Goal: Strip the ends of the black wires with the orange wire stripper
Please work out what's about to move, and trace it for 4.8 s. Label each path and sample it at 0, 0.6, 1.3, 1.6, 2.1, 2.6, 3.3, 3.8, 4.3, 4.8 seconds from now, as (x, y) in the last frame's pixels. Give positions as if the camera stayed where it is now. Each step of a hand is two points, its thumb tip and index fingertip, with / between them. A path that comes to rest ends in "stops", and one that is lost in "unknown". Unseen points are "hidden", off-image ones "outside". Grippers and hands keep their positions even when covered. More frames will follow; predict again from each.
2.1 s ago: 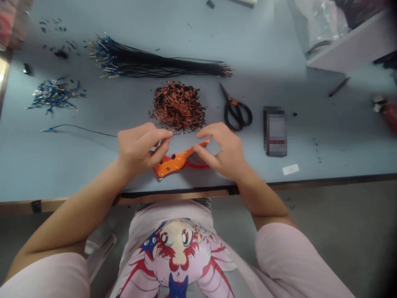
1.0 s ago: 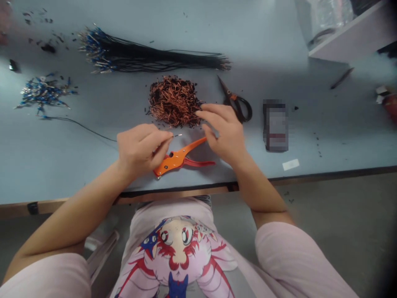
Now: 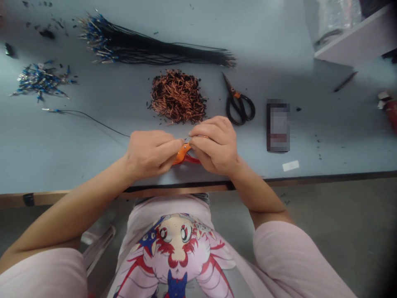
orange and red wire stripper: (182, 154) (182, 154) (171, 158) (170, 159) (198, 106) (182, 124) (177, 131) (176, 130) (175, 127) (190, 108)
black wire with blue connector: (115, 131) (88, 117) (83, 117) (73, 118) (75, 123) (105, 133) (108, 136) (107, 134) (106, 134) (87, 131)
left hand: (178, 146)/(178, 151) (158, 125)/(161, 130) (144, 97)/(142, 102) (137, 91)/(134, 98) (144, 103)/(141, 107) (176, 135)/(177, 135) (179, 143)/(185, 138) (182, 141)/(184, 141) (181, 139)/(184, 136) (157, 127)/(164, 117)
right hand: (193, 144)/(186, 146) (232, 122)/(223, 131) (188, 170)/(182, 144) (191, 158)/(184, 146) (208, 125)/(190, 129) (204, 146)/(184, 159) (202, 159)/(189, 165) (200, 154)/(193, 165) (194, 150)/(194, 160) (204, 122)/(194, 131)

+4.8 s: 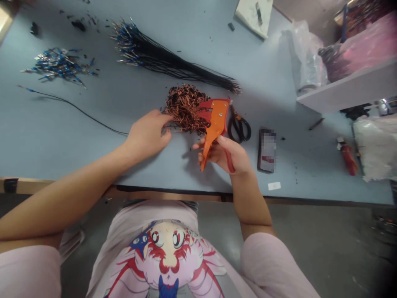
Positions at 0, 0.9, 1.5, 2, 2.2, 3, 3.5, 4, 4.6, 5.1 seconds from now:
orange and red wire stripper: (216, 123) (211, 124) (207, 134) (207, 135) (206, 135) (204, 132) (221, 125) (226, 129) (253, 110) (207, 132)
black wire with blue connector: (99, 123) (98, 118) (107, 117) (105, 118) (104, 119) (106, 122) (105, 118) (128, 124) (120, 116) (113, 106)
left hand: (167, 131)/(174, 123) (171, 118)/(173, 120) (176, 124)/(178, 128) (175, 125)/(178, 129) (175, 125)/(179, 128) (172, 126)/(176, 129) (173, 123)/(175, 127) (186, 147)/(180, 153) (175, 131)/(179, 134) (173, 118)/(174, 122)
right hand: (217, 136)/(203, 142) (205, 146)/(197, 140) (202, 159)/(194, 149) (202, 155)/(196, 157) (201, 156)/(194, 157) (199, 149)/(204, 162) (210, 151)/(201, 145) (196, 151)/(203, 143) (217, 133)/(226, 126) (200, 159)/(194, 149)

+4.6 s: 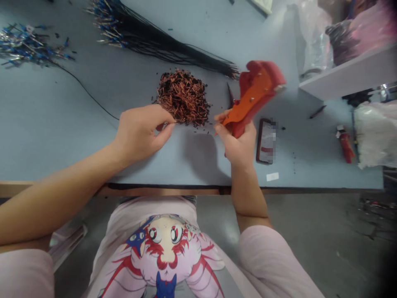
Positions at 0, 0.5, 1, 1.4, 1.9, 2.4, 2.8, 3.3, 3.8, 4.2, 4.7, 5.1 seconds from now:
orange and red wire stripper: (254, 97) (204, 123) (204, 124) (203, 125) (199, 126) (216, 116) (228, 120) (237, 116) (229, 103) (215, 119) (215, 117) (218, 121)
black wire with blue connector: (102, 108) (92, 95) (96, 98) (97, 99) (95, 100) (94, 95) (116, 116) (119, 116) (108, 102) stops
left hand: (168, 124)/(172, 127) (165, 109)/(167, 113) (168, 116)/(170, 121) (168, 116)/(169, 122) (167, 119)/(169, 124) (166, 114)/(168, 119) (181, 140)/(175, 148) (179, 141)/(172, 148) (172, 123)/(175, 128) (172, 125)/(175, 129) stops
right hand: (215, 124)/(224, 116) (196, 154)/(190, 143) (201, 150)/(189, 149) (199, 148)/(189, 151) (192, 145)/(198, 156) (210, 145)/(196, 139) (190, 147)/(199, 134) (203, 138)/(208, 132) (211, 129)/(214, 115) (213, 138)/(213, 130) (215, 139)/(213, 126) (218, 143)/(215, 133)

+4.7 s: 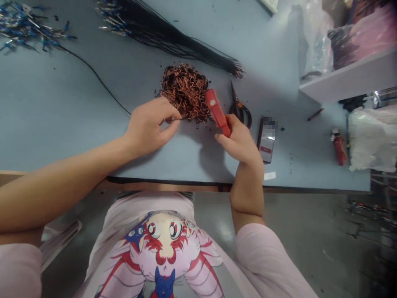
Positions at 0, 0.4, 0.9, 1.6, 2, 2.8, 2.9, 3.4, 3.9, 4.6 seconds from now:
orange and red wire stripper: (218, 113) (220, 118) (212, 118) (210, 123) (210, 123) (208, 118) (226, 110) (174, 148) (177, 149) (177, 149)
black wire with blue connector: (111, 94) (111, 94) (105, 82) (111, 85) (111, 85) (111, 85) (104, 82) (109, 91) (120, 102) (99, 85)
left hand: (176, 120)/(178, 125) (175, 121)/(179, 125) (175, 107)/(174, 111) (178, 113)/(178, 117) (175, 113)/(176, 119) (173, 108)/(173, 114) (170, 103)/(167, 110) (173, 120)/(173, 126) (178, 134)/(177, 139) (168, 114)/(169, 118)
right hand: (217, 135)/(215, 123) (220, 140)/(217, 130) (207, 144)/(200, 136) (207, 149)/(196, 146) (206, 147)/(198, 148) (209, 145)/(194, 141) (218, 137)/(205, 131) (183, 151)/(187, 140) (196, 133)/(189, 136) (228, 122)/(220, 119)

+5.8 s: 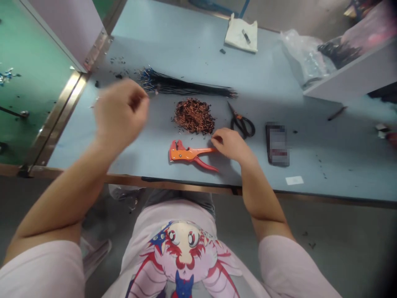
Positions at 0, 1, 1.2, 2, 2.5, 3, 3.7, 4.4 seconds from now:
orange and red wire stripper: (188, 155) (201, 127) (210, 120) (199, 127) (198, 129) (197, 129) (197, 131) (198, 134)
black wire with blue connector: (151, 94) (136, 136) (141, 136) (144, 141) stops
left hand: (151, 112)/(150, 112) (172, 115)/(170, 115) (183, 124)/(182, 125) (192, 135)/(196, 136) (192, 139)/(198, 138) (194, 138)/(199, 138) (192, 139)/(198, 140) (190, 142)/(198, 141)
right hand: (213, 139)/(210, 141) (210, 147)/(205, 136) (214, 136)/(204, 130) (204, 144)/(196, 145) (203, 144)/(198, 149) (203, 143)/(200, 149) (213, 145)/(202, 150) (221, 148)/(200, 154)

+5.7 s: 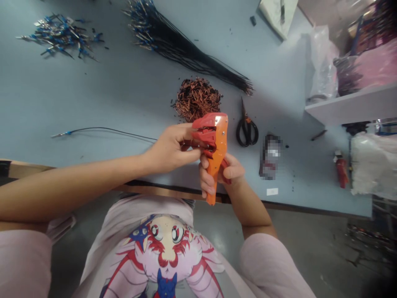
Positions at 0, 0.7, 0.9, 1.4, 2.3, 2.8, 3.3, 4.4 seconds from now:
orange and red wire stripper: (217, 147) (216, 144) (216, 142) (230, 127) (235, 125) (265, 117) (252, 117) (251, 98)
black wire with blue connector: (130, 134) (130, 133) (129, 134) (116, 128) (110, 125) (107, 124) (110, 123) (104, 121)
left hand: (198, 149)/(211, 150) (196, 148)/(209, 148) (198, 145)/(208, 145) (188, 130)/(192, 126) (186, 110)/(183, 112) (184, 115)/(181, 118) (185, 116)/(183, 119) (186, 118)/(185, 121)
right hand: (226, 171)/(207, 165) (217, 165)/(211, 166) (215, 161)/(211, 165) (234, 142)/(213, 141) (233, 142)/(218, 134) (253, 127)/(244, 125) (246, 123)/(236, 123) (252, 98)/(241, 101)

